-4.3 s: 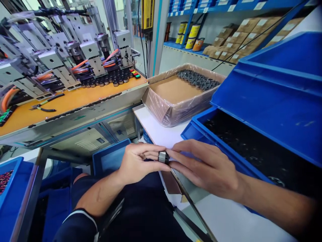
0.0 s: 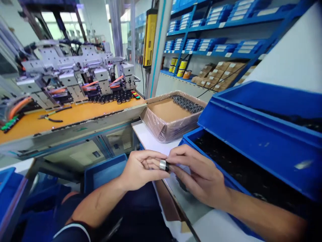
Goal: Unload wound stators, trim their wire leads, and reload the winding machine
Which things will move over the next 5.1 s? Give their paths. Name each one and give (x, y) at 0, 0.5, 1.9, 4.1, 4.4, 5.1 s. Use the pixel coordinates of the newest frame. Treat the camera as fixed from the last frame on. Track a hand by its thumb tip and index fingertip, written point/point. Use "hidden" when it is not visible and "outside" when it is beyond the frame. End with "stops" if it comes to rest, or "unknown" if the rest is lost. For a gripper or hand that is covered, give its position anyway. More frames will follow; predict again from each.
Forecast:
steel stator core: (163, 165) (164, 163) (162, 164) (146, 155) (142, 156) (160, 163)
black plastic end cap: (168, 167) (169, 165) (166, 166) (143, 155) (139, 157) (157, 163)
left hand: (172, 181)/(168, 159) (171, 177)/(167, 155) (168, 179)/(165, 157) (155, 168)/(153, 150) (154, 164)/(152, 151) (167, 176)/(164, 157)

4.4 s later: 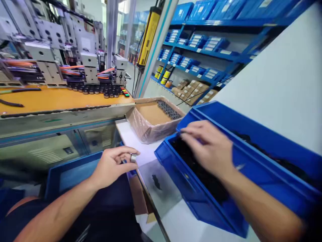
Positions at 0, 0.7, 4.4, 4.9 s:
steel stator core: (134, 158) (152, 167) hidden hidden
black plastic end cap: (131, 158) (149, 167) hidden hidden
left hand: (146, 167)/(145, 154) (158, 181)/(157, 161) (168, 110)/(168, 107) (170, 111)/(170, 110)

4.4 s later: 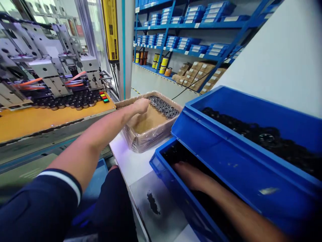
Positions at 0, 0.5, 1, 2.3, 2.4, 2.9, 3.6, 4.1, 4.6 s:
steel stator core: hidden hidden (88, 170) (104, 227) (102, 225) (97, 241) outside (97, 237) (98, 235)
black plastic end cap: hidden hidden (167, 161) (105, 236) (103, 232) outside outside (103, 239) (103, 237)
left hand: (149, 109)/(149, 105) (153, 109)/(152, 107) (92, 178)/(95, 161) outside/(109, 212) outside/(108, 212) outside/(101, 231) outside/(99, 231) outside/(103, 225) outside/(102, 223)

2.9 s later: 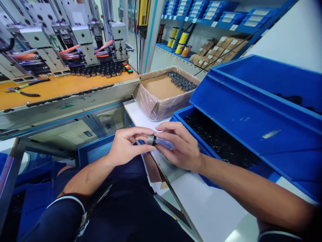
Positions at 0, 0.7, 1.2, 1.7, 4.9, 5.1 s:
steel stator core: (150, 140) (150, 140) (150, 139) (149, 139) (136, 132) (147, 134)
black plastic end cap: (154, 141) (154, 140) (154, 140) (153, 140) (133, 132) (144, 134)
left hand: (156, 151)/(154, 133) (155, 153)/(153, 133) (155, 152)/(154, 132) (155, 152)/(153, 132) (143, 139)/(143, 127) (153, 144)/(151, 129)
right hand: (155, 142)/(154, 135) (156, 143)/(153, 138) (156, 143)/(153, 136) (155, 145)/(153, 138) (157, 131)/(155, 122) (160, 138)/(156, 135)

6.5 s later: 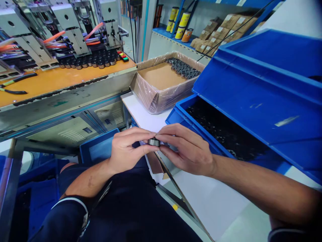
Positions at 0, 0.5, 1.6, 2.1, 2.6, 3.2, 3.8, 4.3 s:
steel stator core: (154, 143) (155, 135) hidden hidden hidden hidden hidden hidden
black plastic end cap: (154, 139) (155, 132) hidden hidden hidden hidden hidden hidden
steel stator core: hidden hidden hidden hidden (176, 72) (126, 129) (140, 133) (144, 134)
black plastic end cap: hidden hidden hidden hidden hidden (160, 109) (152, 137) (148, 135)
left hand: (158, 148)/(158, 135) (151, 141)/(154, 124) (131, 67)/(132, 61) (176, 75)/(180, 74) (175, 76)/(180, 68) (129, 139)/(129, 123) (147, 144)/(145, 127) (150, 145)/(147, 125)
right hand: (159, 145)/(155, 140) (159, 140)/(156, 134) (192, 129)/(191, 131) unknown

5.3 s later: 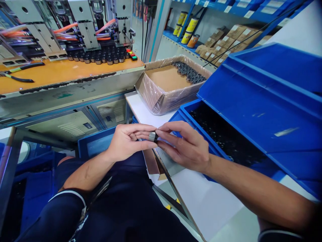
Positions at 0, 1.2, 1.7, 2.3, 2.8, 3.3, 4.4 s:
steel stator core: (152, 136) (137, 132) (134, 124) (139, 126) (143, 136) (87, 150) outside
black plastic end cap: (156, 137) (135, 130) (131, 123) (136, 127) (140, 136) (82, 151) hidden
black plastic end cap: hidden hidden hidden (161, 124) (148, 137) (92, 150) outside
left hand: (158, 149)/(156, 129) (147, 140)/(140, 126) (139, 132)/(138, 121) (145, 137)/(144, 120) (152, 150)/(150, 129) (95, 172)/(93, 140) outside/(23, 119)

